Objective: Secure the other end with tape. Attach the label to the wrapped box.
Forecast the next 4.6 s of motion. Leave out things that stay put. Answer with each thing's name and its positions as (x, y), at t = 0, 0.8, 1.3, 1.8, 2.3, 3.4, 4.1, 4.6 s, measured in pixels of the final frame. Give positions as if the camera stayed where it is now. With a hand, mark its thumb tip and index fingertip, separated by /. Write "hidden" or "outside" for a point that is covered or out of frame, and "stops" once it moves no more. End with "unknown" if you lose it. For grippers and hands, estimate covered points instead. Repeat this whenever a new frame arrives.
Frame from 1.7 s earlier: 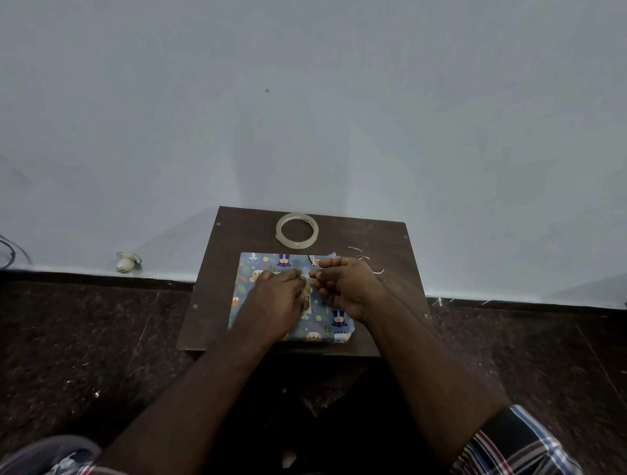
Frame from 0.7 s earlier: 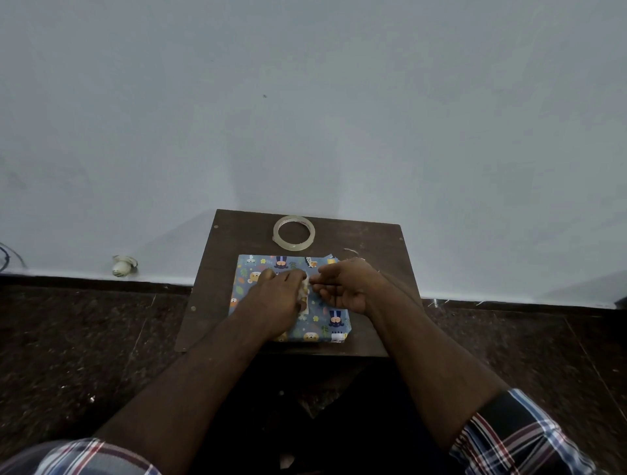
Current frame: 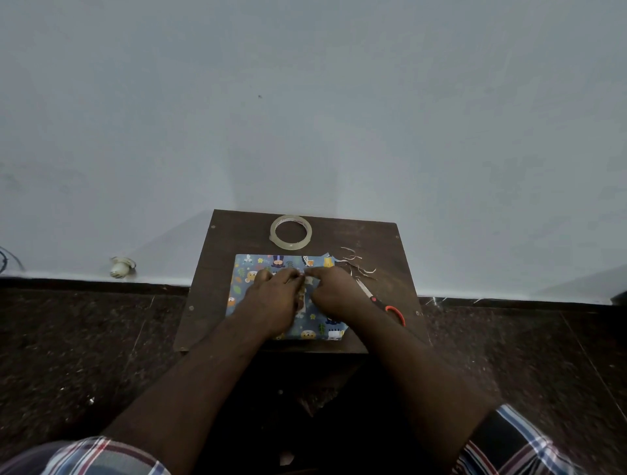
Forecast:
roll of clear tape: (291, 232) (291, 232) (291, 232) (291, 232) (288, 231) (354, 242) (413, 450) (415, 401)
red and black scissors: (379, 305) (379, 305) (376, 303) (352, 252) (286, 228) (352, 242) (415, 456) (417, 408)
brown wooden cabinet door: hidden hidden hidden hidden hidden hidden (310, 403) (303, 389)
left hand: (293, 298)/(302, 274) (290, 290)/(294, 263) (285, 296)/(291, 270) (277, 268)/(279, 252) (267, 227)/(267, 226) (330, 250)/(339, 236) (326, 424)/(335, 385) (325, 400)/(342, 360)
right hand: (321, 288)/(305, 268) (320, 301)/(315, 292) (376, 327)/(387, 312) (345, 269)/(353, 269) (287, 239)/(295, 232) (358, 258)/(366, 248) (418, 437)/(423, 421) (422, 399)/(425, 380)

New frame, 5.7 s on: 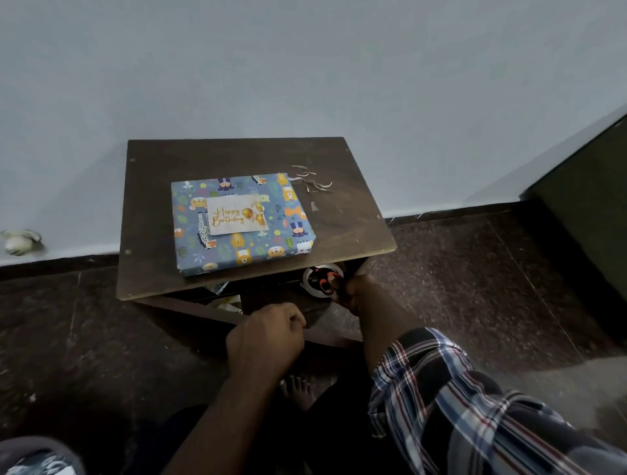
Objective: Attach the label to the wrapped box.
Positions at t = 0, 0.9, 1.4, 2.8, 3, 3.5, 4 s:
brown wooden cabinet door: (245, 328) (246, 328) (261, 330) (279, 296) stops
bunch of thin paper scraps: (311, 179) (311, 179) (311, 179) (311, 179) (311, 179) (313, 182) (313, 164)
left hand: (292, 314)/(302, 315) (292, 315)/(302, 314) (289, 337)/(305, 320) (287, 191)/(292, 184) (287, 165)/(291, 160) (300, 176)/(298, 174) (313, 158)/(319, 160)
right hand: (329, 282)/(333, 279) (333, 277)/(323, 274) (366, 326)/(365, 320) (326, 205)/(315, 202) (321, 202)/(309, 202) (330, 183)/(321, 180) (316, 166)/(315, 159)

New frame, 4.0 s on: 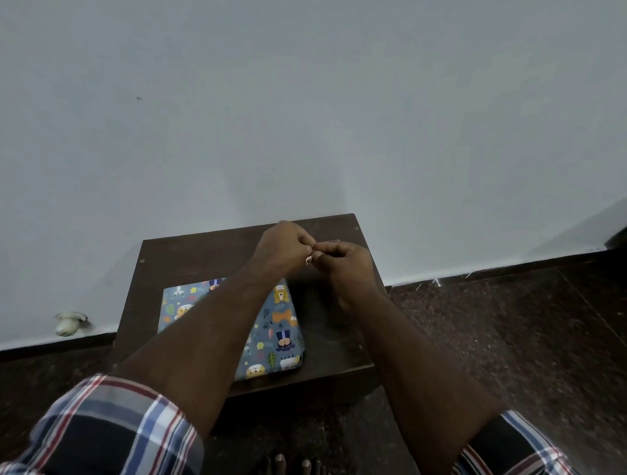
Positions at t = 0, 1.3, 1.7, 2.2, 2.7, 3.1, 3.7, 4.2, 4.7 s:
blue patterned wrapped gift box: (231, 330) (231, 330) (231, 330) (231, 330) (231, 330) (231, 330) (231, 330) (236, 319) (277, 286)
bunch of thin paper scraps: (311, 257) (247, 248) (238, 254) (153, 289) outside outside hidden hidden hidden
left hand: (310, 250)/(317, 251) (239, 244)/(244, 245) (234, 252)/(236, 249) (150, 295)/(149, 292) outside outside outside (208, 374)/(193, 327) (250, 338)/(242, 295)
right hand: (314, 258)/(312, 251) (278, 264)/(277, 258) (278, 245)/(272, 250) (158, 290)/(148, 287) outside outside outside (245, 367)/(239, 325) (287, 335)/(288, 309)

